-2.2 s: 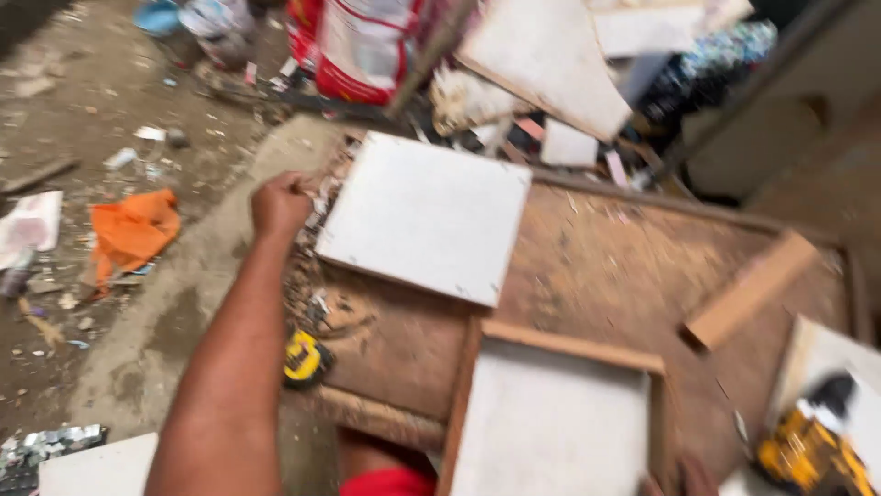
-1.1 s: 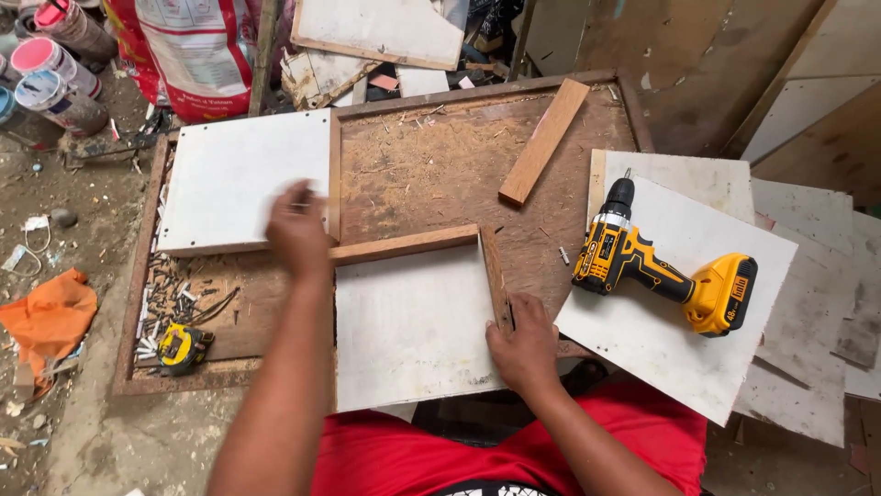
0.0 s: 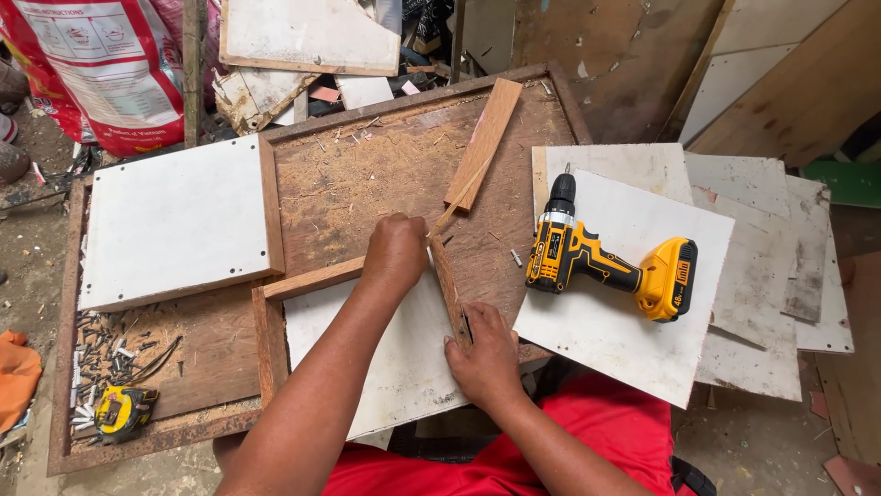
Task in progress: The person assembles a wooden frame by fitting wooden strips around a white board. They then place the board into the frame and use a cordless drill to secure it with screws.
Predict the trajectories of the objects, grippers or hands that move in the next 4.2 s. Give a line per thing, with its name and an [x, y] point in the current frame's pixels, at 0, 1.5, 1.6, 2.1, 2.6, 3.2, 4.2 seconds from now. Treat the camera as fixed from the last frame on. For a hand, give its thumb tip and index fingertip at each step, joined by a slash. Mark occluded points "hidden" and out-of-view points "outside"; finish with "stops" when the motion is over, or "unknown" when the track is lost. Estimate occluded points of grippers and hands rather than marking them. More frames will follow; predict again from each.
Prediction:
left hand: [417, 244]/[423, 242] [425, 254]/[425, 249] [425, 251]/[425, 249] [417, 257]/[421, 252] [433, 248]/[432, 230] [429, 259]/[432, 230] [431, 256]/[425, 248]

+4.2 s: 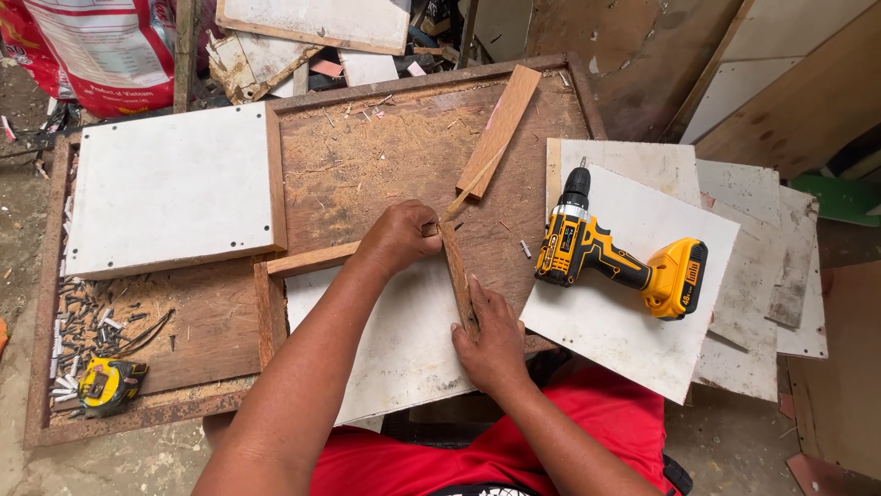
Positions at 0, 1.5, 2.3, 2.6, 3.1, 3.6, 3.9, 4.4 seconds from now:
left hand: [440, 240]/[433, 232] [443, 245]/[436, 230] [435, 246]/[435, 231] [441, 246]/[436, 234] [443, 246]/[436, 229] [433, 248]/[442, 202] [442, 243]/[436, 228] [436, 248]/[432, 231]
right hand: [457, 329]/[471, 282] [458, 311]/[468, 265] stops

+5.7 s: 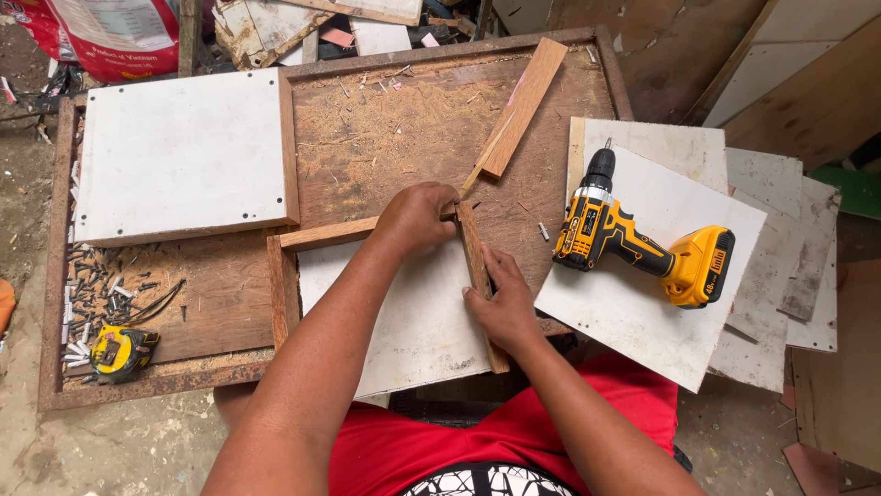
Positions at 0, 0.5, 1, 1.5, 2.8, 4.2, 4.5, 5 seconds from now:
left hand: [450, 228]/[453, 211] [440, 228]/[450, 216] [458, 230]/[452, 212] [465, 226]/[452, 207] [447, 222]/[450, 215] [437, 217]/[456, 210] [407, 224]/[397, 187] [275, 333]/[275, 317]
right hand: [469, 293]/[484, 245] [473, 302]/[484, 246] [474, 301]/[484, 244] [475, 301]/[484, 244] [476, 300]/[484, 243] [476, 303]/[486, 246] [507, 268]/[489, 249] [490, 295]/[492, 262]

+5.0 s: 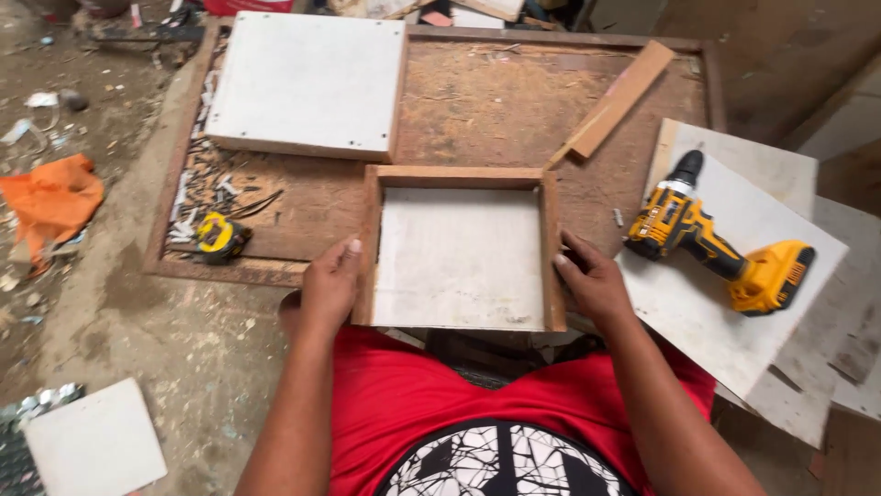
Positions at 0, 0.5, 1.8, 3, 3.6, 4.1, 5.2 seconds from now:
wooden frame with white board base: [460, 251] [459, 250] [459, 249] [458, 248] [460, 249] [472, 242] [478, 233]
short wooden strip: [621, 101] [621, 101] [621, 101] [621, 101] [622, 96] [737, 18] [485, 301]
thin wooden stick: [577, 139] [577, 139] [577, 139] [577, 139] [629, 131] [686, 122] [631, 216]
left hand: [363, 244]/[362, 233] [368, 260]/[359, 240] [363, 258]/[361, 243] [364, 257]/[361, 244] [385, 262]/[360, 248] [386, 249]/[377, 256] [414, 314]/[414, 291]
right hand: [560, 258]/[567, 230] [558, 260]/[566, 238] [567, 261]/[564, 234] [567, 258]/[564, 235] [574, 133]/[625, 125] [701, 75]/[715, 69] [571, 278]/[548, 249]

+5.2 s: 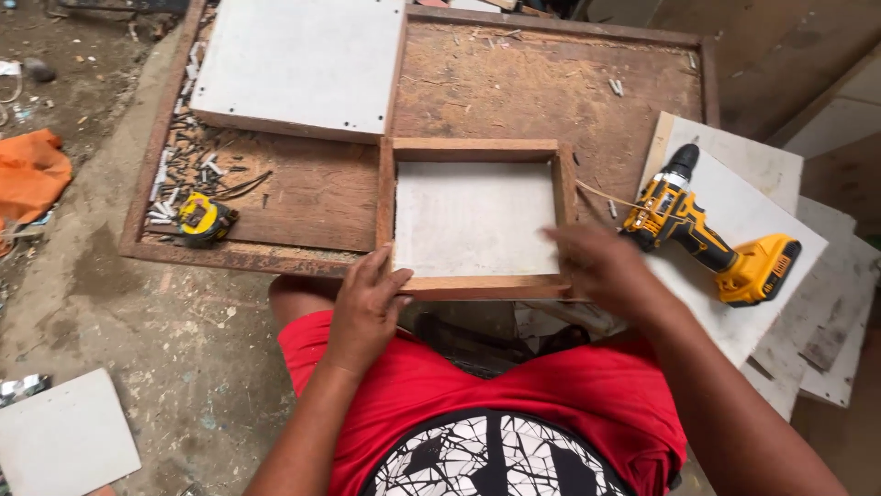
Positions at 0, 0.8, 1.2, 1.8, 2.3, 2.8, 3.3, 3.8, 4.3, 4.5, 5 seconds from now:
wooden frame with white board base: [476, 218] [478, 218] [489, 215] [483, 180] stops
short wooden strip: [482, 287] [489, 286] [493, 287] [481, 249] [482, 250] [486, 249] [488, 247] [482, 250] [502, 246] stops
left hand: [409, 298]/[410, 275] [408, 300]/[400, 278] [405, 293]/[406, 278] [393, 248]/[398, 235] [391, 247]/[400, 237] [398, 247]/[398, 231] [397, 253]/[402, 223] [400, 261]/[391, 202] [463, 270]/[451, 215] [517, 283]/[528, 236] [545, 271]/[552, 257]
right hand: [569, 263]/[548, 234] [560, 291]/[564, 266] [571, 295]/[574, 276] [559, 277]/[557, 249] [561, 277]/[556, 256] [572, 279]/[564, 236] [562, 284]/[578, 231] [554, 276]/[563, 233] [571, 289]/[606, 253] [569, 288]/[604, 257] [560, 281]/[613, 242]

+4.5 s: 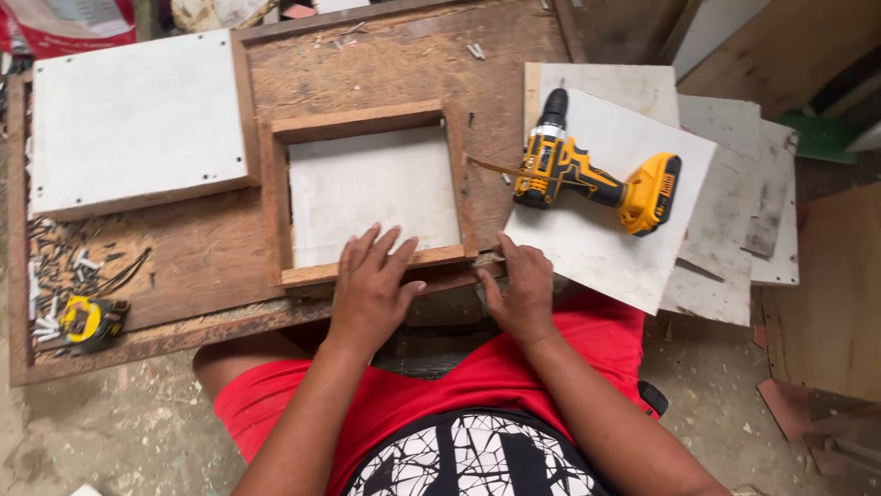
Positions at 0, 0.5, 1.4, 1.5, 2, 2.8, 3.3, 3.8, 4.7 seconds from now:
left hand: [422, 288]/[414, 239] [452, 264]/[456, 248] [453, 256]/[460, 247] [453, 255]/[459, 248] [452, 258]/[454, 250] [448, 263]/[456, 249] stops
right hand: [480, 273]/[499, 234] [469, 269]/[501, 218] [473, 266]/[484, 226] [473, 267]/[483, 229] stops

